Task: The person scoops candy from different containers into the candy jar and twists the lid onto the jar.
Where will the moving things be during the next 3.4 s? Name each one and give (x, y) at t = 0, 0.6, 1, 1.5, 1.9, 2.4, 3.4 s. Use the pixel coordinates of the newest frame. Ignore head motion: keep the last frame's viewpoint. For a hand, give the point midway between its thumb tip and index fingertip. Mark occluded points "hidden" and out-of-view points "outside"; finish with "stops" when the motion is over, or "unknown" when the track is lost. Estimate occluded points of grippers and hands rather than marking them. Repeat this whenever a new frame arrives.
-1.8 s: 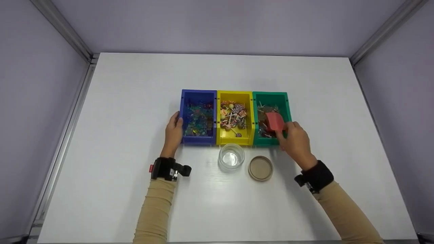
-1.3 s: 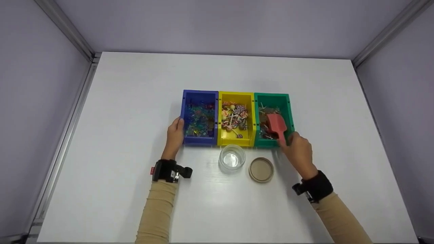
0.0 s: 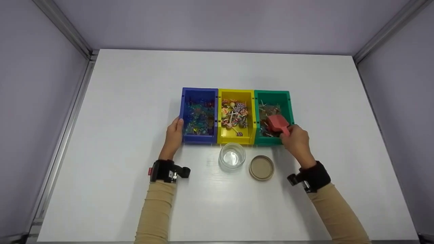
right hand: (285, 132) (289, 130) (291, 128) (292, 127) (293, 129) (291, 127) (288, 120)

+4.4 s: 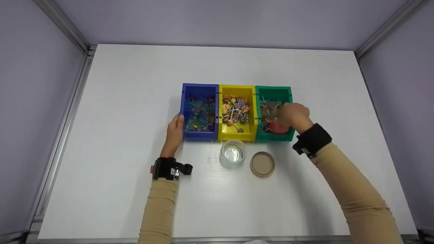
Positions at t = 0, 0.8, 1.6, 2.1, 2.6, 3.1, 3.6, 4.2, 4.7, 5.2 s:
right hand: (284, 121) (280, 127) (285, 130) (286, 129) (287, 129) (286, 129) (284, 129) (283, 129) (282, 127) (282, 125)

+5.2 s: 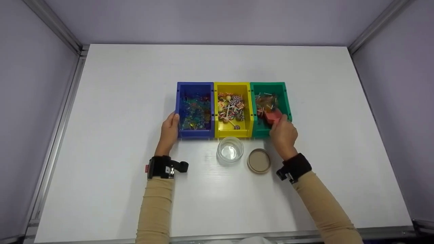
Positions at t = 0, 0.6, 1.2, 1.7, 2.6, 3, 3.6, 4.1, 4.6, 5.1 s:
red plastic scoop: (273, 117) (272, 113) (272, 109) (272, 107) (272, 107) (272, 107) (273, 107) (273, 107) (274, 107) (276, 111)
right hand: (277, 121) (276, 115) (275, 113) (273, 113) (274, 110) (274, 112) (273, 112) (274, 114) (275, 114) (277, 119)

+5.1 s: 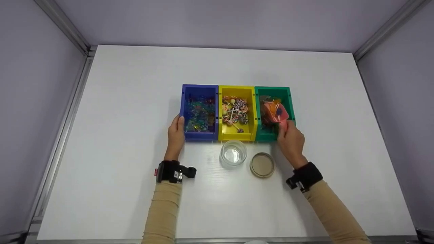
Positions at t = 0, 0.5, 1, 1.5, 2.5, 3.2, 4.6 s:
red plastic scoop: (280, 115) (283, 118) (284, 120) (283, 122) (279, 132) (265, 143) (252, 152)
scoopful of orange and blue lollipops: (275, 110) (278, 112) (279, 114) (279, 116) (274, 127) (259, 139) (247, 151)
left hand: (183, 115) (183, 114) (183, 116) (211, 131) (233, 151) stops
right hand: (281, 123) (286, 126) (287, 129) (288, 131) (287, 141) (276, 151) (263, 156)

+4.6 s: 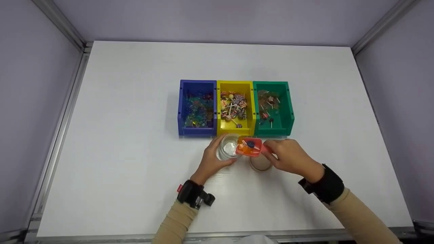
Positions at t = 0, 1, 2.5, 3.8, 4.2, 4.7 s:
red plastic scoop: (251, 147) (251, 147) (256, 147) (281, 129) (285, 121) (283, 120)
scoopful of orange and blue lollipops: (245, 146) (232, 147) stops
left hand: (232, 145) (232, 145) (191, 128) (180, 113) stops
right hand: (262, 150) (264, 150) (269, 150) (292, 134) (295, 122) (290, 120)

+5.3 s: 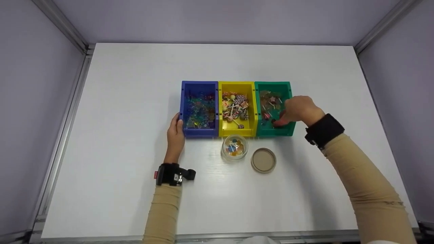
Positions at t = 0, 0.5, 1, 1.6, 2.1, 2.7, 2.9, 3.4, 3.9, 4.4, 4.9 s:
red plastic scoop: (281, 120) (282, 118) (276, 121) (273, 121) (271, 119) (270, 118) (270, 116) (269, 112) stops
right hand: (282, 122) (291, 116) (288, 120) (284, 123) (279, 124) (274, 124) (273, 123) (271, 116) (270, 110) (270, 113) (270, 113)

